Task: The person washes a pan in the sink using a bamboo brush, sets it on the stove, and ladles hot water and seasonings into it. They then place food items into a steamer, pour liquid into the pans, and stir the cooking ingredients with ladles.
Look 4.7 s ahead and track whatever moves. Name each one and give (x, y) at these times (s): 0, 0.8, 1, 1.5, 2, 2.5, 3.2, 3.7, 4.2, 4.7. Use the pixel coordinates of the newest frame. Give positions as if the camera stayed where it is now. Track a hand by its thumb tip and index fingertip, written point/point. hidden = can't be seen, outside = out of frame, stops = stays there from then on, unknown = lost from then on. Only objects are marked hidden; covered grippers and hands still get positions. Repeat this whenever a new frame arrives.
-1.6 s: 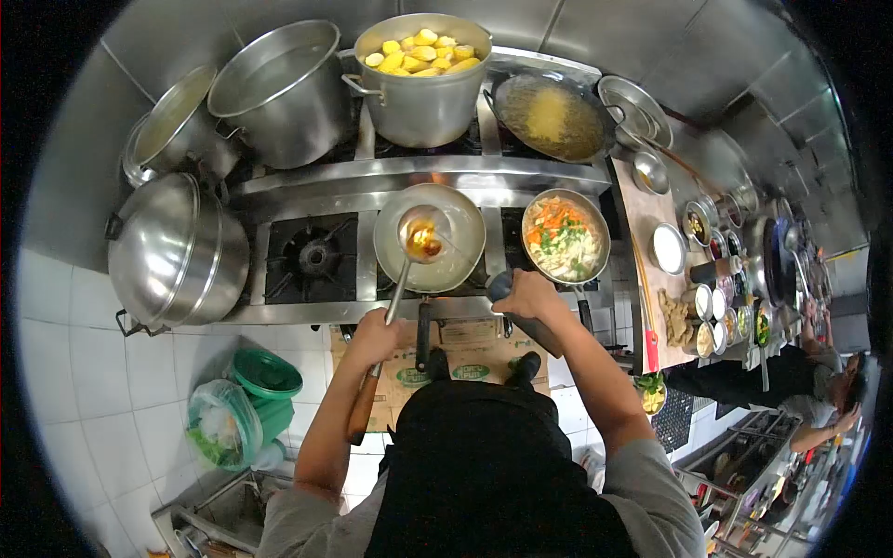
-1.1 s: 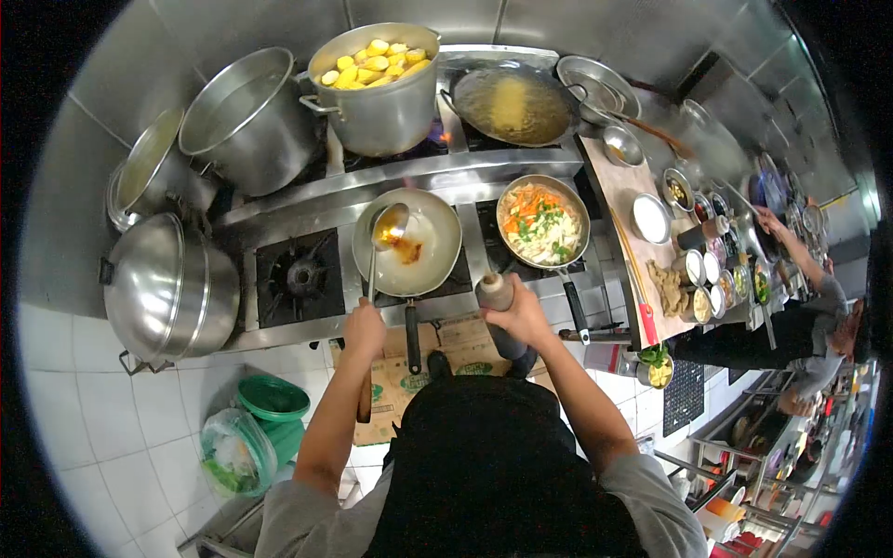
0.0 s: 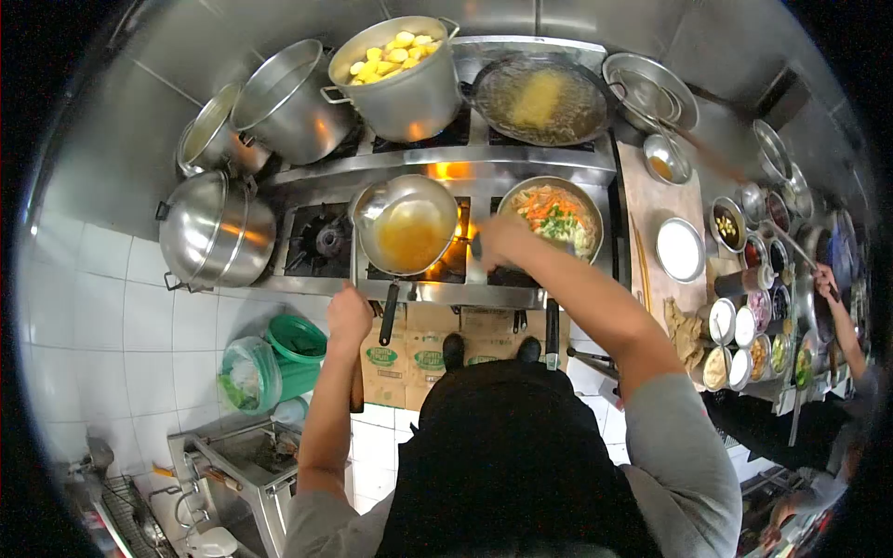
long steel ladle with wooden handle: (353, 265) (395, 262) (379, 266) (335, 255) (448, 230) (677, 250) (681, 242) stops
dark sauce squeeze bottle with tan top: (509, 251) (661, 268) (734, 270) (729, 255) (728, 263) stops
left hand: (360, 297)/(352, 296) (394, 277)/(395, 290) (387, 286)/(383, 290) (342, 296)/(325, 282) (480, 244)/(479, 262) (548, 343)/(552, 331) (481, 383)/(485, 381) (488, 473)/(492, 468) (478, 547)/(484, 540) outside
right hand: (495, 270)/(493, 248) (652, 286)/(670, 250) (724, 271)/(746, 254) (728, 247)/(747, 244) (566, 318)/(561, 289) (677, 323)/(688, 306) (596, 424)/(605, 427) outside outside outside

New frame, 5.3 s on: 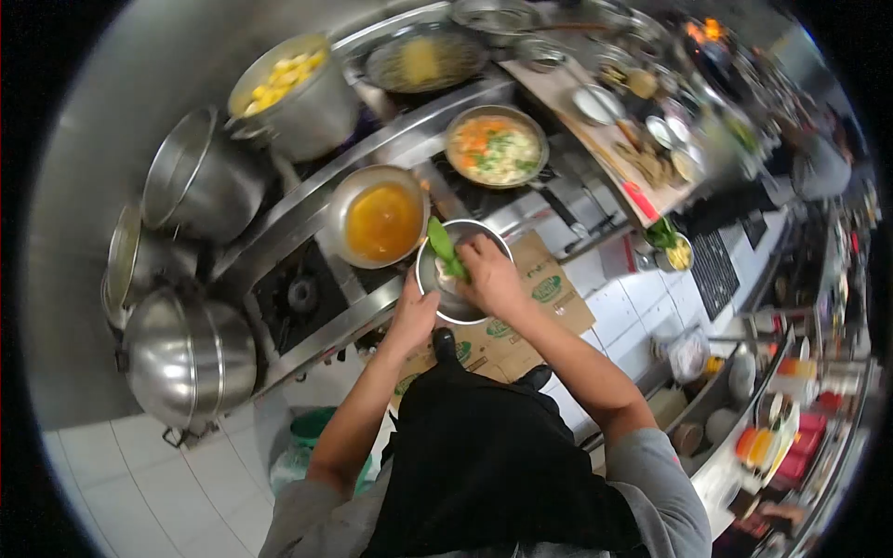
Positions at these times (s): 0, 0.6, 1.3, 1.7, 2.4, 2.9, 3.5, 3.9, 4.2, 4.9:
steel mixing bowl: (463, 271) (342, 266) (355, 269) (364, 275) (348, 287) (354, 289) (355, 276) (354, 272) (364, 287) outside
green leafy vegetable: (445, 250) (378, 193) (382, 202) (383, 213) (383, 213) (383, 213) (383, 213) (383, 213) (383, 213) hidden
pale food pieces: (445, 272) (330, 262) (340, 269) (350, 278) (329, 301) (334, 314) (337, 296) (334, 291) hidden hidden
left hand: (432, 293)/(432, 265) (320, 284)/(313, 268) (332, 289)/(326, 282) (344, 295)/(338, 287) (320, 307)/(318, 299) (320, 312)/(320, 302) (328, 297)/(321, 292) (332, 300)/(327, 289) (344, 312)/(349, 305) outside
right hand: (464, 280)/(465, 248) (364, 230)/(364, 217) (375, 212)/(373, 207) (362, 266)/(342, 258) (382, 220)/(380, 209) (357, 317)/(350, 306) (370, 231)/(366, 219) (352, 313)/(341, 300) (363, 300)/(351, 297) (316, 344)/(308, 340)

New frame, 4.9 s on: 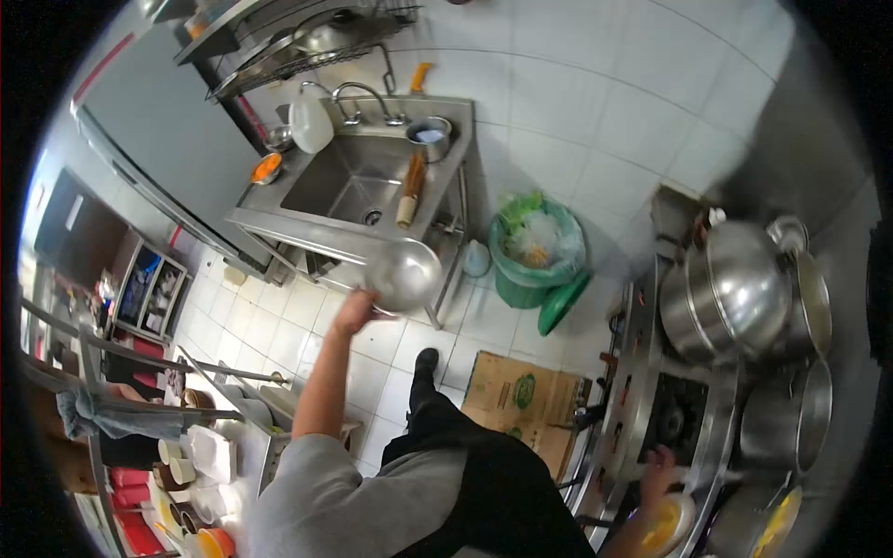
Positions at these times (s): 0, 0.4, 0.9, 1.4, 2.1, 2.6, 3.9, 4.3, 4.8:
steel mixing bowl: (403, 275) (350, 187) (274, 136) (285, 138) (285, 138) (285, 138) hidden hidden hidden
bamboo basket of dumplings: hidden hidden hidden hidden (137, 471) hidden (315, 320) (547, 166) (737, 218)
domed steel steamer lid: (746, 283) (746, 283) (746, 283) hidden hidden hidden (741, 280) (748, 281) (819, 283)
left hand: (380, 295)/(386, 286) (316, 181)/(315, 156) (263, 130)/(266, 136) (343, 284)/(341, 280) (174, 449)/(181, 450) (173, 412)/(177, 417) (293, 297)/(290, 301) (535, 139)/(528, 140) (729, 195)/(721, 195)
right hand: (655, 458)/(661, 452) (486, 347)/(497, 339) (474, 331)/(488, 336) (488, 354)/(490, 347) (459, 382)/(467, 381) (447, 431)/(454, 432) (776, 263)/(787, 255) (786, 253)/(792, 250) (862, 271)/(865, 283)

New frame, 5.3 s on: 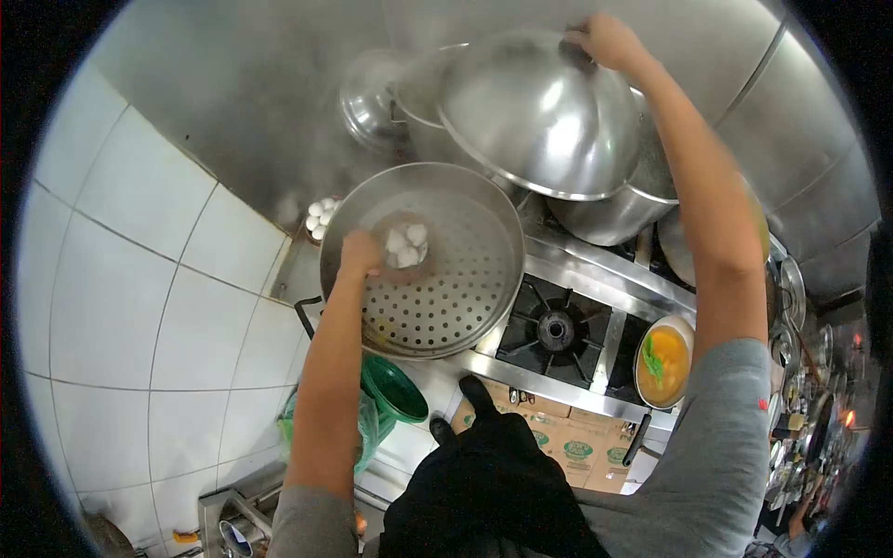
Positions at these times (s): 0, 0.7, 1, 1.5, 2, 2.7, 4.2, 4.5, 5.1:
domed steel steamer lid: (539, 114) (406, 200) (396, 252) (539, 129) (569, 121) (580, 121) stops
tan cleaning cloth: hidden hidden hidden hidden hidden (767, 477) (381, 345) (356, 253) (367, 291)
left hand: (381, 237)/(369, 242) (267, 404)/(272, 399) (314, 475)/(316, 473) (389, 521)/(389, 521) (400, 521)/(398, 521) (508, 464)/(500, 466) (350, 522)/(343, 503) (385, 527)/(380, 523) (397, 528)/(400, 527)
right hand: (569, 34)/(580, 32) (384, 88)/(412, 67) (351, 180)/(367, 149) (550, 47)/(573, 42) (609, 58)/(620, 57) (739, 484)/(740, 480) (393, 371)/(374, 344) (344, 271)/(344, 248) (361, 296)/(358, 289)

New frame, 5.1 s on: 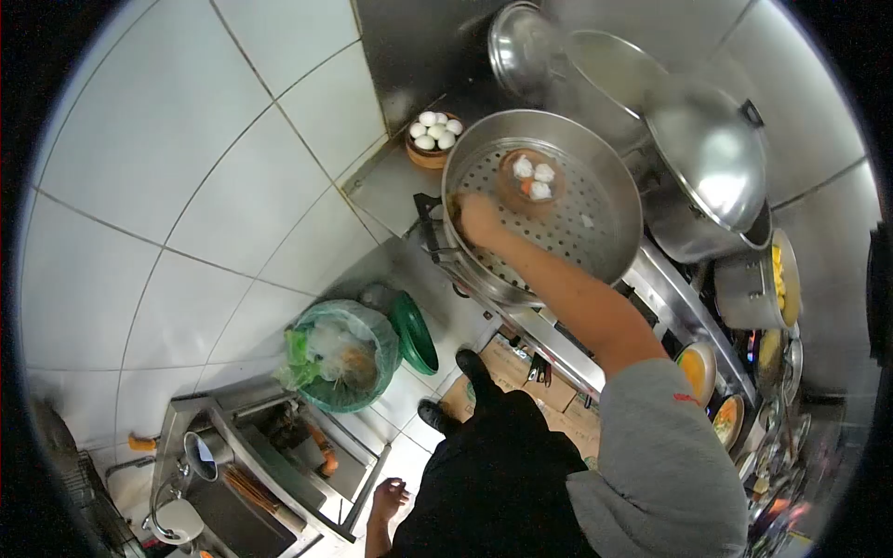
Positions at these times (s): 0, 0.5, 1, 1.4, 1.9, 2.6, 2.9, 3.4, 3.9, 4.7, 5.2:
domed steel steamer lid: (705, 153) (705, 153) (705, 153) (705, 153) (705, 153) (705, 153) (705, 153) (705, 153) (703, 149) (590, 175) (554, 200)
tan cleaning cloth: (462, 216) (534, 266) (563, 289) (583, 268) (499, 226) (664, 503) (700, 533) hidden hidden hidden hidden
left hand: (396, 481)/(400, 480) (383, 468)/(385, 468) (389, 467)/(391, 470) (384, 469)/(385, 469) (361, 462)/(363, 464) (471, 453)/(467, 451) (515, 466)/(512, 463) (731, 376)/(719, 365) (738, 115)/(739, 105) (644, 97)/(647, 80) (599, 142)/(596, 126)
right hand: (466, 217)/(462, 209) (533, 249)/(512, 248) (569, 284)/(561, 283) (591, 271)/(587, 265) (536, 246)/(524, 238) (695, 529)/(698, 514) (714, 547)/(715, 543) (719, 514)/(725, 507) (687, 489)/(687, 484) (644, 283)/(683, 237) (614, 286)/(644, 243)

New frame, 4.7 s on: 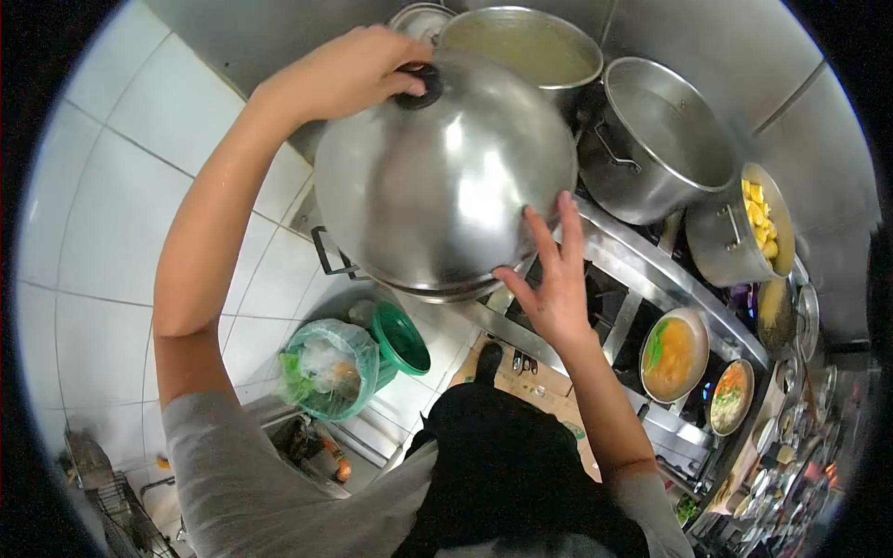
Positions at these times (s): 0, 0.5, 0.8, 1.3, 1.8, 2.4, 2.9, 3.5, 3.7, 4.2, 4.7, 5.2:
long steel ladle with wooden handle: (773, 428) (773, 428) (773, 428) (773, 428) (773, 428) (773, 428) (773, 428) (773, 428) (773, 428) (776, 423) (771, 418) (723, 471)
domed steel steamer lid: (446, 170) (445, 199) (443, 199) (439, 191) stops
left hand: (416, 84)/(424, 60) (431, 138)/(429, 123) (430, 148)/(433, 122) (324, 501)/(310, 493) (220, 508)/(212, 512) (243, 550)/(242, 548) (478, 541)/(483, 531) (707, 473)/(695, 468) (706, 459)/(700, 460) (693, 464)/(687, 464) (701, 468)/(692, 473) (703, 472)/(698, 474)
right hand: (506, 272)/(534, 211) (507, 275)/(526, 223) (516, 289)/(535, 249) (517, 451)/(518, 443) (438, 456)/(443, 443) (451, 481)/(460, 472) (544, 544)/(550, 536) (629, 545)/(629, 539) (645, 546)/(644, 540) (755, 477)/(759, 474) (758, 467)/(771, 458) (727, 521)/(733, 507)

